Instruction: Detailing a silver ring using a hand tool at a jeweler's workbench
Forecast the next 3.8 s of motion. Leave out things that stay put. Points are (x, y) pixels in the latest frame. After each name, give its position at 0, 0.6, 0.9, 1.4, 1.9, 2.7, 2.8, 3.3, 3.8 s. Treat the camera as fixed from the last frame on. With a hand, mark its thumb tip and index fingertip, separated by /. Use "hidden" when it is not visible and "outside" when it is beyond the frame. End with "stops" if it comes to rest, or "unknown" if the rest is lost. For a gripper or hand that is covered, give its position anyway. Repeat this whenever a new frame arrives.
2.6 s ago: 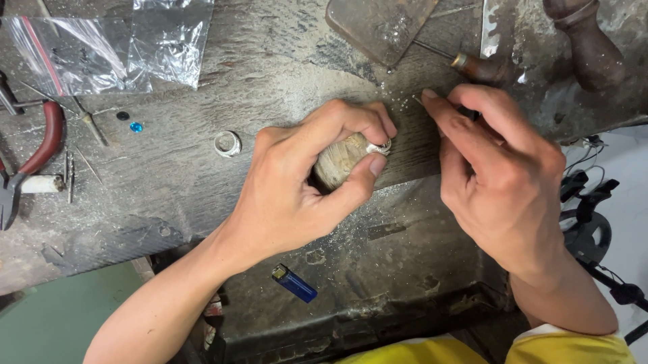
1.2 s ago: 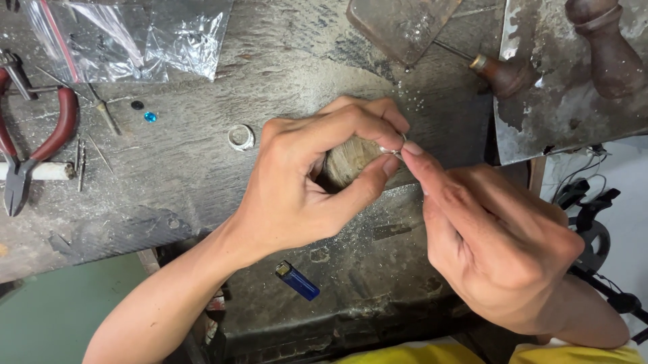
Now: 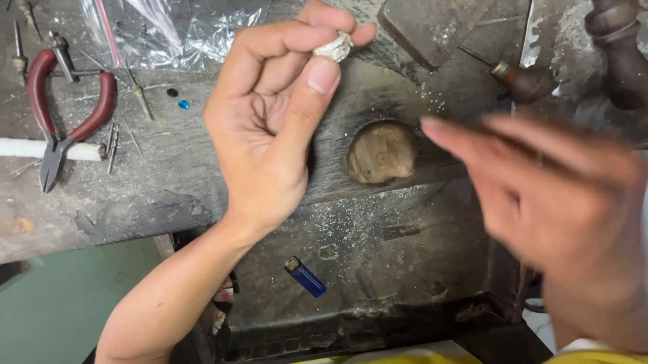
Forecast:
silver ring: (335, 47) (324, 59) (325, 61) (328, 63) (331, 65) (418, 140) (419, 140) (414, 141) (411, 142)
thin needle file: hidden (441, 96) (452, 99) (462, 112) (468, 109) hidden hidden hidden hidden
left hand: (323, 70)/(324, 43) (313, 82)/(313, 57) (313, 82)/(317, 58) (315, 84)/(319, 60) (317, 86)/(320, 63) (414, 155)/(414, 139) (406, 153)/(413, 142) (409, 155)/(419, 139) (405, 158)/(417, 141)
right hand: (463, 138)/(439, 131) (420, 112)/(385, 101) (430, 97)/(395, 96) (440, 100)/(408, 96) (452, 102)/(404, 95) (472, 155)/(443, 146) (456, 157)/(440, 147) (437, 168)/(425, 144) (442, 163)/(425, 146)

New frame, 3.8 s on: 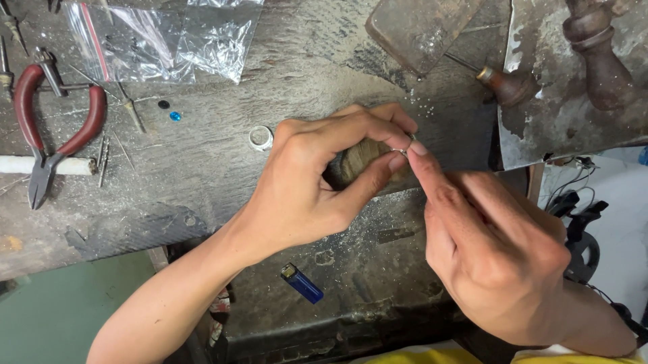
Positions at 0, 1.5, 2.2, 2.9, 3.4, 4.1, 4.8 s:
silver ring: (403, 148) (416, 141) (407, 135) (406, 132) (407, 140) (406, 142) (402, 144)
left hand: (397, 163)/(408, 146) (415, 153)/(415, 132) (416, 152)/(413, 121) (404, 146)/(404, 119) (404, 143)/(396, 145) (401, 139)/(410, 138) (398, 142)/(407, 137)
right hand: (433, 167)/(416, 151) (435, 172)/(424, 150) (441, 161)/(422, 136) (444, 163)/(428, 136) (437, 161)/(423, 143) (432, 158)/(421, 146) (432, 158)/(416, 147)

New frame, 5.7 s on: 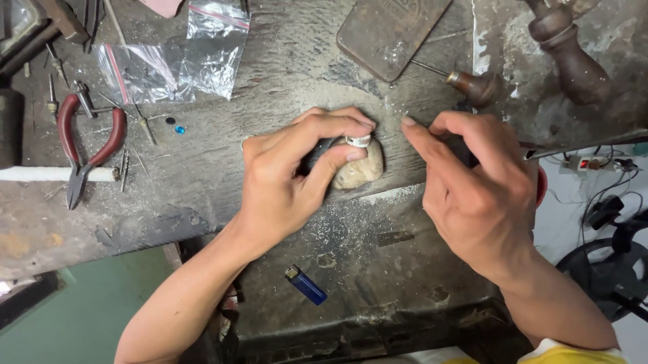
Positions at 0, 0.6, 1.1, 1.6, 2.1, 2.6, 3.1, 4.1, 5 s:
silver ring: (357, 140) (350, 143) (354, 147) (359, 143) (349, 137) (344, 137) (341, 137) (340, 139) (339, 142)
graver with a round wooden handle: (467, 84) (467, 84) (466, 115) (430, 193) (420, 182) (413, 170) (411, 169) (362, 146) (399, 155)
thin needle file: (468, 143) (461, 135) (455, 129) stops
left hand: (361, 151)/(363, 131) (361, 147)/(364, 133) (364, 153)/(367, 142) (352, 156)/(361, 143) (337, 139)/(344, 139) (333, 141)/(338, 143) (328, 142)/(321, 149) (326, 143)/(316, 154) (330, 144)/(315, 154)
right hand: (435, 131)/(409, 123) (464, 91)/(468, 75) (464, 110)/(455, 84) (395, 167)/(384, 149) (386, 148)/(374, 144) (375, 144)/(368, 147) (378, 147)/(371, 155) (374, 149)/(370, 158) (372, 142)/(384, 164)

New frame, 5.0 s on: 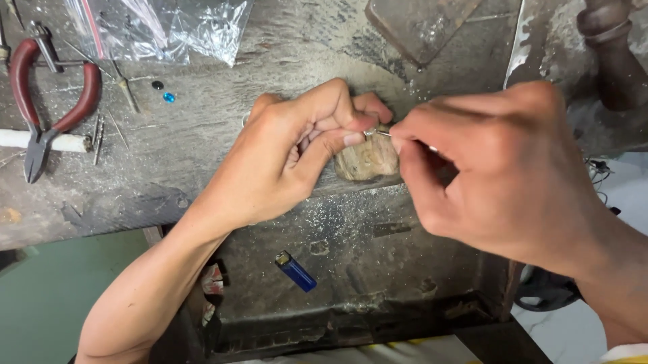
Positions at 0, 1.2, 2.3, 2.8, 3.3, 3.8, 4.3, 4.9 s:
silver ring: (371, 130) (370, 133) (368, 136) (373, 129) (376, 125) (381, 131) stops
graver with a round wooden handle: (433, 150) (435, 151) hidden (448, 162) (457, 175) (448, 186) (441, 190) (453, 192)
left hand: (359, 131)/(342, 142) (355, 130)/(333, 144) (355, 135)/(346, 141) (361, 127)/(364, 131) (362, 125)/(373, 124) (370, 133)/(364, 142) (366, 131)/(359, 140) (374, 137)/(362, 149)
right hand: (403, 133)/(416, 159) (403, 134)/(410, 159) (407, 140)/(414, 172) (414, 142)/(408, 144) (423, 143)/(410, 136) (409, 144)/(407, 152) (415, 146)/(407, 158) (420, 150)/(411, 155)

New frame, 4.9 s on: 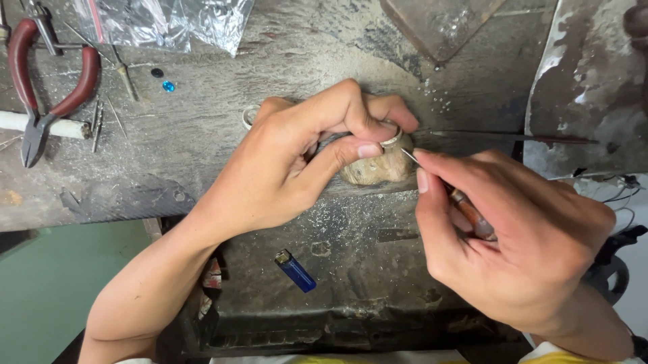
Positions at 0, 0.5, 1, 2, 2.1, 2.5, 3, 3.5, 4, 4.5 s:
graver with a round wooden handle: (465, 205) (471, 197) (475, 186) (461, 185) (466, 181) (464, 181) (464, 181) (407, 147) stops
left hand: (378, 139)/(365, 151) (386, 136)/(375, 144) (387, 128)/(378, 145) (390, 126)/(370, 147) (388, 127)/(367, 149) (388, 127)/(368, 150) (388, 130)/(365, 149) (390, 133)/(365, 154) (385, 133)/(364, 153) (385, 137)/(360, 156)
right hand: (430, 155)/(420, 160) (433, 155)/(418, 148) (437, 146)/(420, 146) (430, 151)/(424, 152) (435, 147)/(426, 153) (433, 146)/(424, 160) (432, 143)/(428, 161) (429, 152)/(421, 166) (426, 156)/(418, 164) (423, 152)/(415, 163)

